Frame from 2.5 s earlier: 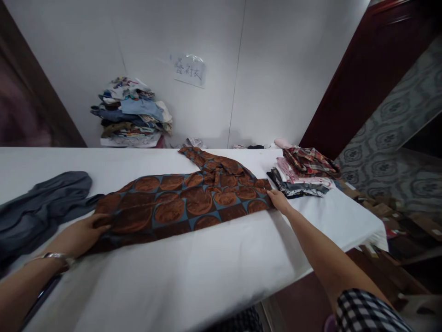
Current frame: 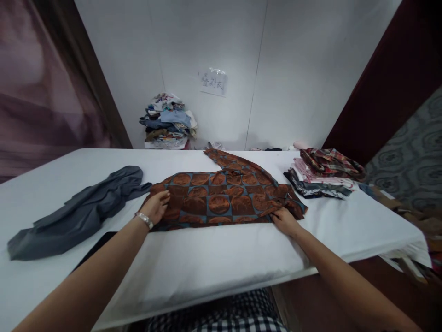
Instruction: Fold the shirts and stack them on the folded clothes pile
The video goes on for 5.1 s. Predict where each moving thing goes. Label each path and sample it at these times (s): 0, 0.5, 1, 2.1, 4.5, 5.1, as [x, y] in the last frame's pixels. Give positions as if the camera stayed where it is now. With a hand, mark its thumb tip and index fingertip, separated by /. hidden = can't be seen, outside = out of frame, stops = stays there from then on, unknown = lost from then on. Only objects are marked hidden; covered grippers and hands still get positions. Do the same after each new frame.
brown and blue patterned shirt: [221, 196] [219, 197] [217, 198] [220, 205] [233, 201] [219, 198]
left hand: [172, 195]/[175, 195] [174, 203]/[173, 192] [184, 215]/[184, 204] [188, 214]/[187, 202] [172, 206]/[177, 208] [195, 189]/[197, 187]
right hand: [272, 215]/[266, 215] [277, 216]/[271, 215] [262, 217]/[261, 207] [254, 161]/[252, 162] [327, 193]/[321, 177] [250, 170]/[251, 170]

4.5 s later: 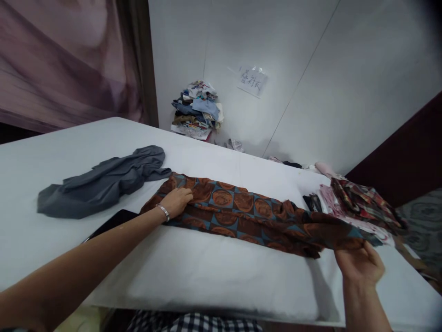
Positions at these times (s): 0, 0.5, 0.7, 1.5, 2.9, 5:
brown and blue patterned shirt: [249, 214] [239, 211] [230, 220] [226, 210] [238, 215] hidden
left hand: [186, 199]/[190, 203] [216, 193]/[216, 189] [226, 194]/[228, 195] [232, 222]/[234, 220] [190, 187]/[189, 181] unknown
right hand: [364, 245]/[359, 222] [285, 194]/[284, 192] [245, 204]/[248, 201] [264, 203]/[258, 201] [284, 202]/[281, 199] [250, 216]/[249, 206]

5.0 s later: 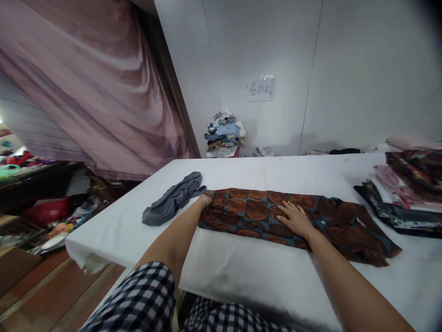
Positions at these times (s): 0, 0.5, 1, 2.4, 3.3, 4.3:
brown and blue patterned shirt: hidden hidden [297, 221] [262, 218] [278, 217] [280, 219]
right hand: [278, 216]/[277, 206] [279, 216]/[277, 206] [280, 216]/[278, 206] [234, 202]/[240, 195] [278, 220]/[282, 206] [295, 240]/[294, 244]

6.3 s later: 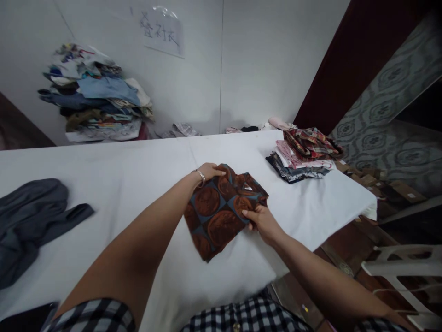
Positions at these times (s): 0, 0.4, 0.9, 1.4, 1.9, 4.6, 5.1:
brown and blue patterned shirt: [222, 208] [219, 181] [212, 240] [211, 238] [207, 234] [321, 135] [331, 145]
left hand: [225, 174]/[222, 174] [193, 188]/[189, 177] [191, 267]/[185, 259] [194, 219]/[189, 218] [182, 218]/[179, 215] unknown
right hand: [241, 211]/[242, 214] [248, 200]/[250, 204] [253, 252]/[239, 240] [234, 216]/[229, 208] [229, 207]/[228, 209] [319, 142]/[319, 137] [326, 147]/[330, 144]

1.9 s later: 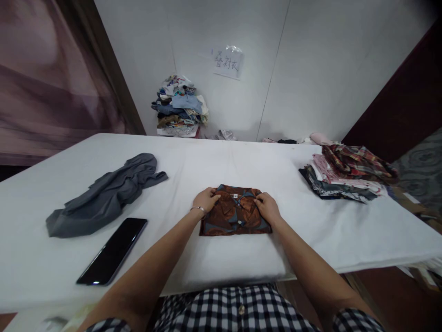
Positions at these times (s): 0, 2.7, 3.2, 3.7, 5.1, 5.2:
brown and blue patterned shirt: [235, 211] [355, 152] [361, 157] stops
gray shirt: [109, 196] [109, 196] [109, 196] [109, 196] [219, 171] [242, 191]
right hand: [255, 200]/[254, 202] [364, 160]/[366, 154] [370, 165]/[376, 162] [255, 214]/[249, 210] [249, 193]/[247, 182] [254, 190]/[246, 188]

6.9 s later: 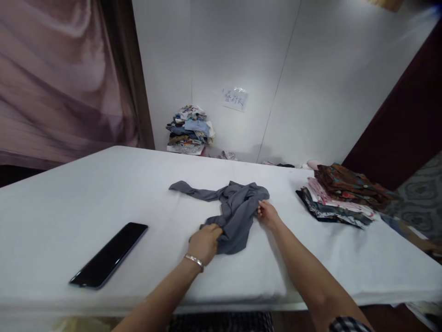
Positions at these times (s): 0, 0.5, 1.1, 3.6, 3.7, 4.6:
gray shirt: [233, 214] [227, 219] [227, 217] [221, 222] [223, 224] [221, 217]
left hand: [211, 240]/[222, 236] [211, 201]/[210, 198] [209, 173]/[206, 174] [159, 269]/[171, 263] [160, 274]/[168, 275] [175, 225]/[166, 224]
right hand: [256, 201]/[262, 206] [272, 203]/[271, 205] [266, 190]/[264, 191] [312, 209]/[309, 219] [312, 217]/[314, 216] [278, 214]/[281, 206]

